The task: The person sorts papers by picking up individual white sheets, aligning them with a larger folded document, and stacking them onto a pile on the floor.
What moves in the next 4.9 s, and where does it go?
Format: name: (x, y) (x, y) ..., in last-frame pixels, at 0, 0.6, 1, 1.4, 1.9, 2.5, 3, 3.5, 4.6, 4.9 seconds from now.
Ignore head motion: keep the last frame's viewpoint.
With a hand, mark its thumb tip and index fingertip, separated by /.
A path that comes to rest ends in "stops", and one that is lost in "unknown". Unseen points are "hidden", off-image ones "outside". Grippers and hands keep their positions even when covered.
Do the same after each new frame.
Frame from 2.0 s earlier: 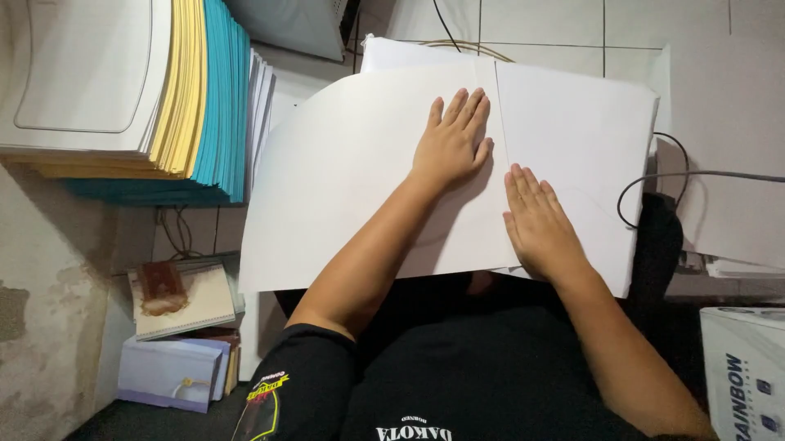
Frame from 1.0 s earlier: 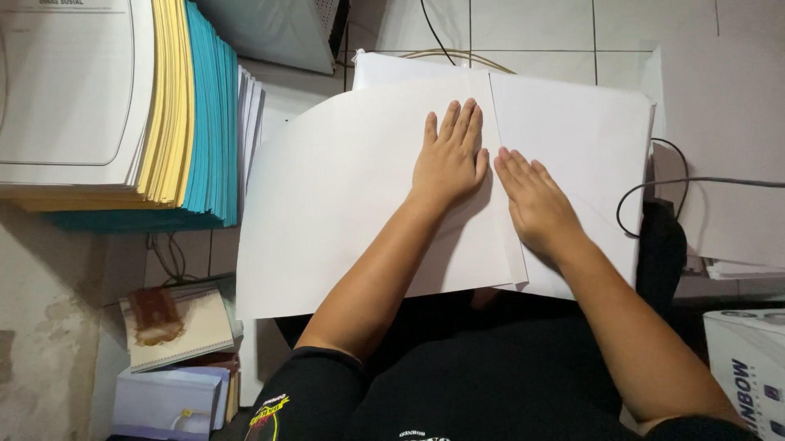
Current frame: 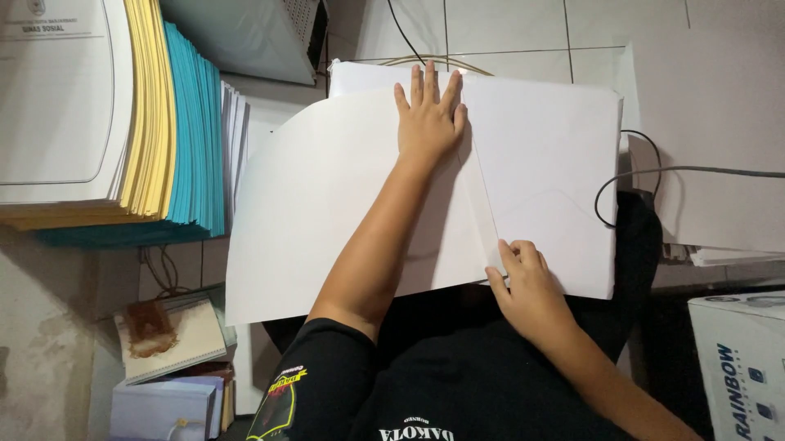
white printed paper folder: (362, 196) (441, 162) (420, 166) (411, 171) (411, 175) (419, 177) (419, 176) (420, 177) (412, 182) (413, 178)
left hand: (460, 107)/(455, 72) (447, 159)/(458, 143) (396, 166)/(391, 179) (355, 205)/(348, 209) (447, 163)/(437, 120) (440, 98)/(432, 66) (436, 97)/(424, 65) (437, 98)/(430, 67) (446, 66)/(447, 75) (452, 63)/(453, 60)
right hand: (490, 272)/(501, 243) (611, 194)/(615, 184) (453, 294)/(457, 245) (476, 225)/(484, 195) (462, 236)/(467, 191) (456, 144)/(464, 103) (465, 159)/(467, 118) (465, 161)/(465, 119) (479, 209)/(485, 165) (475, 209)/(491, 165)

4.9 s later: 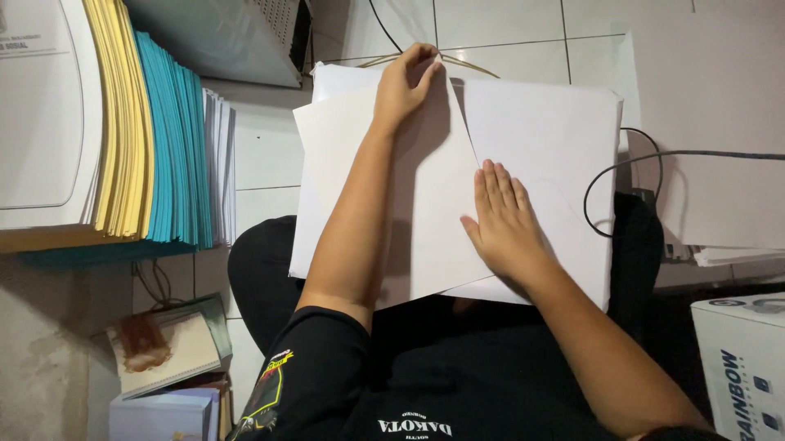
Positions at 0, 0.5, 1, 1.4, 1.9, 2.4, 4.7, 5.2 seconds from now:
white printed paper folder: (399, 186) (401, 185) (434, 168) (350, 136) (188, 120) outside hidden hidden
white printed paper folder: (718, 135) (718, 135) (718, 135) (718, 135) (718, 135) (718, 135) (718, 135) outside
left hand: (436, 65)/(436, 61) (420, 49)/(422, 55) (483, 328)/(488, 225) (318, 247)/(316, 227) (261, 233)/(262, 224) (71, 165)/(58, 172) unknown
right hand: (464, 217)/(480, 171) (460, 183)/(490, 123) (514, 174)/(509, 147) (442, 193)/(473, 135) (353, 185)/(339, 180) (354, 203)/(348, 201) (638, 198)/(666, 194) (673, 181)/(669, 194)

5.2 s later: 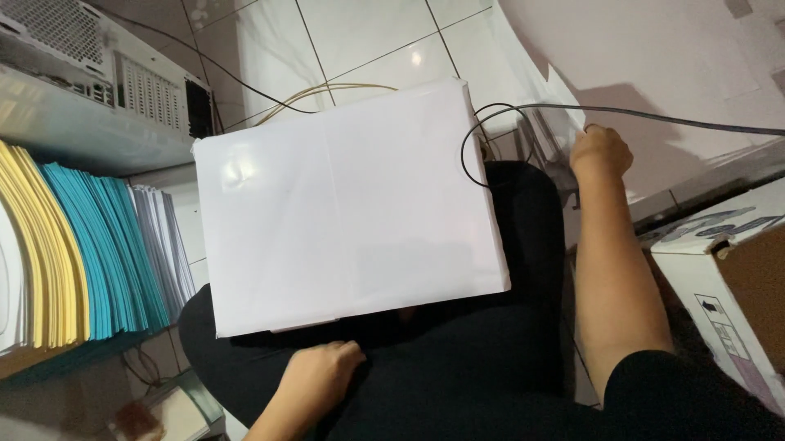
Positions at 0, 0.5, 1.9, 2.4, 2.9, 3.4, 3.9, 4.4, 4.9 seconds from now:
white printed paper folder: (669, 86) (656, 28) (186, 270) (121, 319) (102, 328) (186, 280) (189, 282) (202, 268) (202, 269)
left hand: (362, 359)/(348, 365) (394, 141)/(398, 154) (290, 296)/(323, 315) (329, 325)/(341, 335) (339, 282)/(320, 250) (334, 272)/(327, 274) stops
right hand: (587, 128)/(591, 141) (600, 32)/(585, 28) (407, 294)/(404, 254) (413, 297)/(396, 250) (396, 268)/(407, 227) (349, 260)/(355, 216) (346, 265)/(345, 220) (344, 270)/(339, 228) (350, 270)/(346, 227)

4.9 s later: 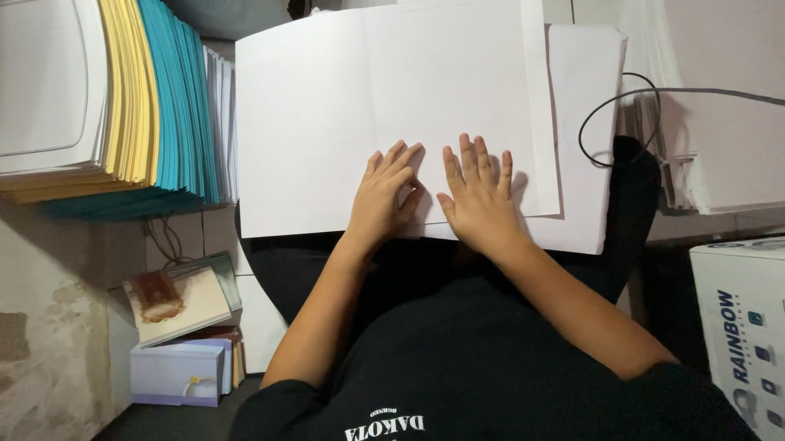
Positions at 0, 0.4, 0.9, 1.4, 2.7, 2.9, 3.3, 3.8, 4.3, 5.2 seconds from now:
white printed paper folder: (392, 120) (394, 117) (393, 117) (393, 119) (348, 147) stops
left hand: (422, 192)/(416, 190) (422, 193)/(416, 190) (422, 194)/(416, 190) (429, 196)/(426, 189) (438, 229)/(459, 196) (464, 247)/(482, 212) (468, 244)/(483, 205) (470, 239)/(481, 203) (471, 247)/(481, 204) (466, 231)/(481, 202)
right hand: (441, 194)/(450, 150) (438, 202)/(447, 157) (437, 202)/(443, 154) (450, 189)/(456, 143) (488, 213)/(479, 178) (481, 184)/(474, 147) (475, 179)/(475, 139) (458, 96)/(458, 53) (453, 89)/(460, 51) (448, 70)/(454, 28)

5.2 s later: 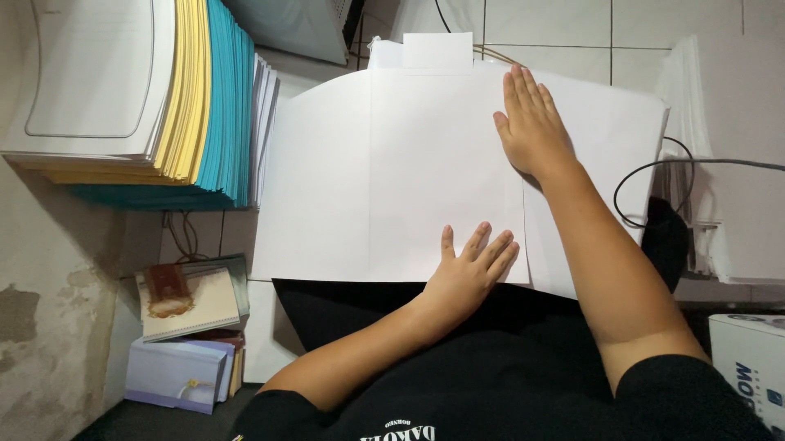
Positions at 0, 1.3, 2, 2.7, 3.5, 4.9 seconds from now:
white printed paper folder: (386, 175) (480, 203) (476, 151) (480, 164) (470, 157) (464, 162)
left hand: (495, 272)/(515, 246) (446, 319)/(494, 334) (364, 132)/(352, 116) (465, 142)/(434, 109) (462, 140)/(439, 100) (419, 122)/(404, 90)
right hand: (498, 116)/(509, 78) (655, 155)/(635, 125) (578, 150)/(599, 128) (513, 169)/(531, 131) (553, 172)/(569, 132) (486, 122)/(496, 88)

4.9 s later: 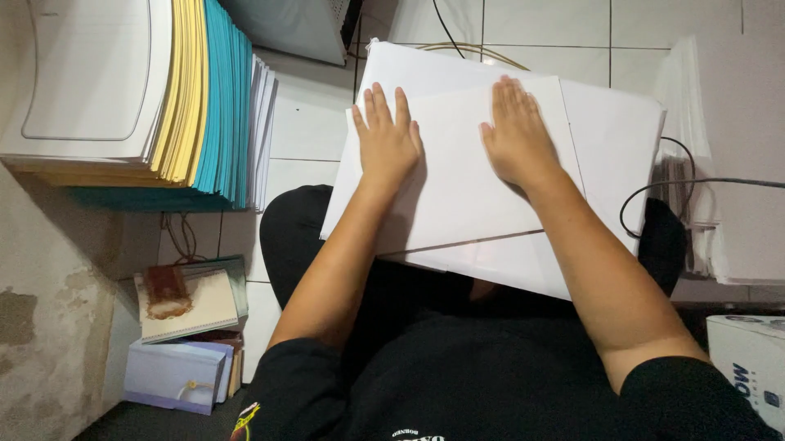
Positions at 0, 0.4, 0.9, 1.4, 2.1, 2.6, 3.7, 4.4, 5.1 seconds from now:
white printed paper folder: (460, 165) (466, 175) (395, 212) (358, 138) (360, 101) (328, 124) (75, 101) (68, 89) hidden
left hand: (415, 125)/(400, 93) (404, 149)/(389, 125) (389, 272)/(404, 236) (255, 165)/(263, 137) (361, 220)/(358, 214) (333, 223)/(329, 219) (86, 136)/(87, 145) (382, 188)/(377, 183) (685, 163)/(690, 163)
right hand: (481, 126)/(492, 92) (531, 152)/(555, 122) (556, 162)/(534, 156) (430, 158)/(433, 151) (404, 146)/(407, 136) (410, 160)/(404, 154) (384, 193)/(380, 198) (420, 209)/(408, 213) (750, 280)/(775, 291)

